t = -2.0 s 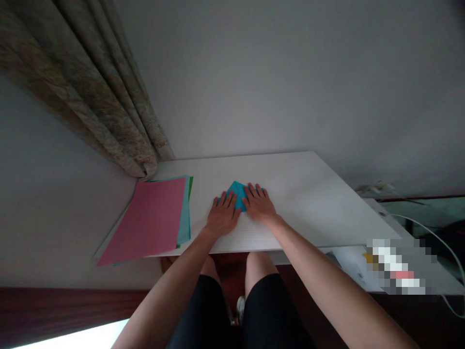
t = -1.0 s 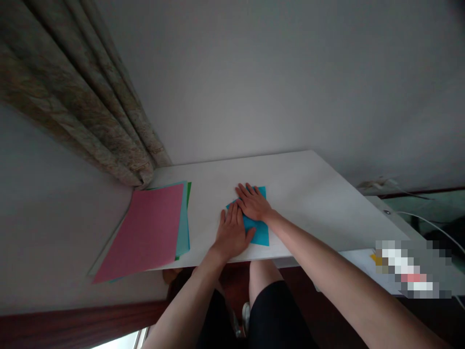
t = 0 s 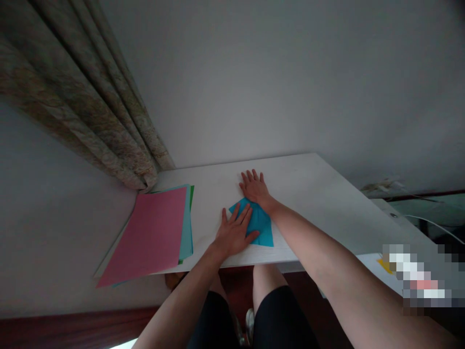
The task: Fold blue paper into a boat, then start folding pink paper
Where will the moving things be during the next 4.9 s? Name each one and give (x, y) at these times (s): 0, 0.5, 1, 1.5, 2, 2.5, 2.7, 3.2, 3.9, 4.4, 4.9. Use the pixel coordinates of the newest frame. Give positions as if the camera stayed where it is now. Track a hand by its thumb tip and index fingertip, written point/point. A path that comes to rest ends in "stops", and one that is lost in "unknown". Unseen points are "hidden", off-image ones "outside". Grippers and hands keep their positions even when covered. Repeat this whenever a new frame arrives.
folded blue paper: (254, 217) (253, 224) (246, 205) (240, 202) (236, 184) (240, 194) (242, 207) (244, 202) (245, 204) (240, 206) (240, 209)
left hand: (258, 231)/(253, 209) (249, 234)/(253, 211) (242, 209)/(239, 201) (227, 200)/(219, 187) (227, 197)/(215, 183) (221, 196)/(213, 182) (222, 211)/(229, 207) (225, 210)/(229, 210) (222, 208)/(234, 203) (248, 231)/(250, 217) (249, 248)/(250, 227)
right hand: (240, 183)/(242, 173) (248, 201)/(247, 189) (265, 193)/(265, 185) (243, 207)/(244, 194) (248, 197)/(261, 178) (260, 194)/(257, 191) (264, 206)/(254, 206) (266, 212)/(260, 208) (267, 203)/(264, 200) (248, 224)/(239, 212) (245, 211)/(243, 194)

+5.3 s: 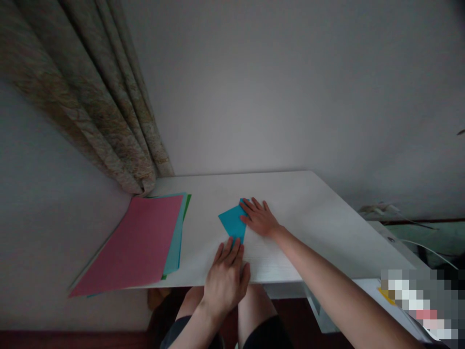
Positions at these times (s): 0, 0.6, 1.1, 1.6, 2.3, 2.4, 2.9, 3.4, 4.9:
folded blue paper: (235, 223) (235, 227) (237, 232) (238, 233) (236, 234) (236, 233) (239, 230) (240, 231) (235, 219)
left hand: (244, 264)/(247, 245) (259, 282)/(247, 252) (242, 279)/(247, 262) (244, 278)/(250, 263) (243, 280)/(250, 263) (243, 280)/(250, 263) (241, 279)/(251, 260) (250, 267)/(251, 257) (231, 208)/(233, 209)
right hand: (240, 217)/(238, 204) (234, 229)/(236, 214) (235, 231)/(244, 215) (240, 205)/(248, 195) (237, 221)/(249, 207) (240, 214)/(250, 202) (245, 193)/(254, 186) (246, 192)/(255, 187) (240, 203)/(235, 202)

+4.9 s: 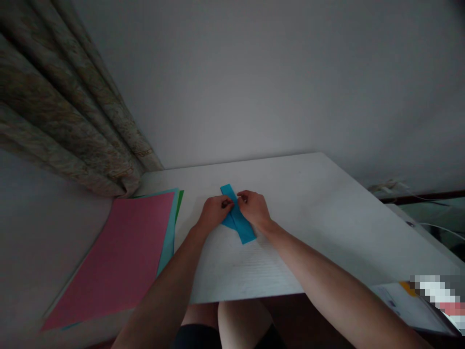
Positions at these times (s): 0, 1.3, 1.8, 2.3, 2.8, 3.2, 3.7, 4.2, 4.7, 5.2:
folded blue paper: (236, 216) (232, 203) (230, 198) (231, 197) (232, 196) (235, 199) (234, 196) (230, 197) (230, 200) (229, 201)
left hand: (231, 204)/(234, 204) (224, 195)/(223, 202) (234, 198)/(236, 186) (227, 201)/(233, 193) (223, 200)/(230, 188) (225, 197)/(229, 187) (220, 195)/(223, 184) (223, 194)/(223, 183) (227, 195)/(226, 185) (227, 197)/(227, 186)
right hand: (241, 198)/(236, 196) (233, 202)/(229, 192) (234, 204)/(224, 186) (235, 203)/(228, 182) (240, 198)/(230, 188) (242, 195)/(235, 199) (245, 192)/(237, 182) (239, 193)/(226, 192) (234, 197)/(226, 198) (230, 202)/(224, 204)

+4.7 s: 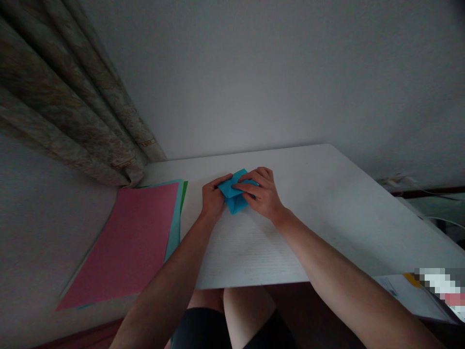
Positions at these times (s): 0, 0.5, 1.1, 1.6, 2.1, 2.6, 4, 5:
folded blue paper: (236, 190) (235, 191) (234, 192) (237, 192) (253, 185) (251, 193) (244, 193) (245, 195)
left hand: (233, 186)/(232, 175) (232, 187)/(232, 176) (232, 186)/(231, 176) (226, 189)/(233, 179) (228, 177)/(237, 170) (238, 180)/(233, 184) (241, 188)/(239, 184) (240, 189)/(243, 189)
right hand: (240, 187)/(232, 188) (236, 192)/(230, 194) (233, 197)/(234, 201) (234, 190)/(228, 186) (261, 165)/(261, 170) (255, 170)/(252, 168) (249, 179)/(253, 186) (247, 180)/(251, 189)

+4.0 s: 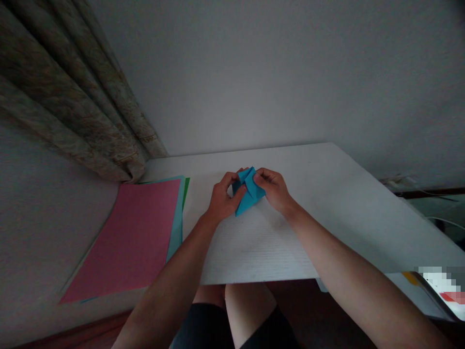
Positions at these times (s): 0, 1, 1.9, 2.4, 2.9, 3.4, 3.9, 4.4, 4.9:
folded blue paper: (248, 190) (248, 192) (245, 193) (246, 186) (241, 181) (245, 193) (245, 196) (244, 208) (247, 203)
left hand: (244, 185)/(243, 181) (244, 186)/(246, 186) (240, 179)/(237, 181) (243, 175)/(244, 177) (237, 174)/(236, 173) (235, 175)/(234, 169) (238, 178)/(237, 172) (241, 181)/(242, 177) (240, 190)/(242, 180)
right hand: (253, 176)/(256, 184) (250, 178)/(254, 186) (243, 181)/(249, 178) (255, 170)/(256, 177) (251, 173)/(250, 175) (250, 175)/(246, 172) (250, 177)/(245, 172) (244, 183)/(239, 182) (250, 186)/(246, 180)

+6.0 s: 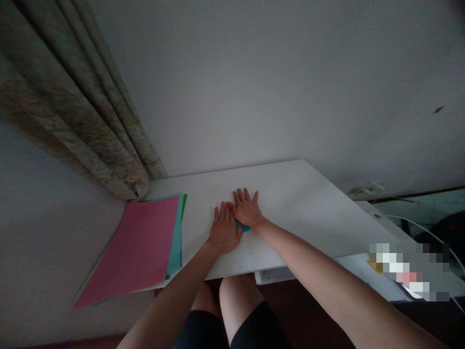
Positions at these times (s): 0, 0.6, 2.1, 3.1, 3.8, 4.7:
folded blue paper: (242, 224) (241, 217) (229, 212) (229, 211) (226, 207) (230, 199)
left hand: (240, 225)/(233, 207) (247, 227)/(240, 207) (220, 204)/(222, 201) (222, 208)/(220, 207) (212, 204)/(218, 203) (209, 200)/(212, 197)
right hand: (230, 202)/(234, 192) (247, 219)/(241, 206) (234, 192)/(236, 196) (233, 200)/(229, 198) (235, 203)/(227, 206) (237, 204)/(232, 203)

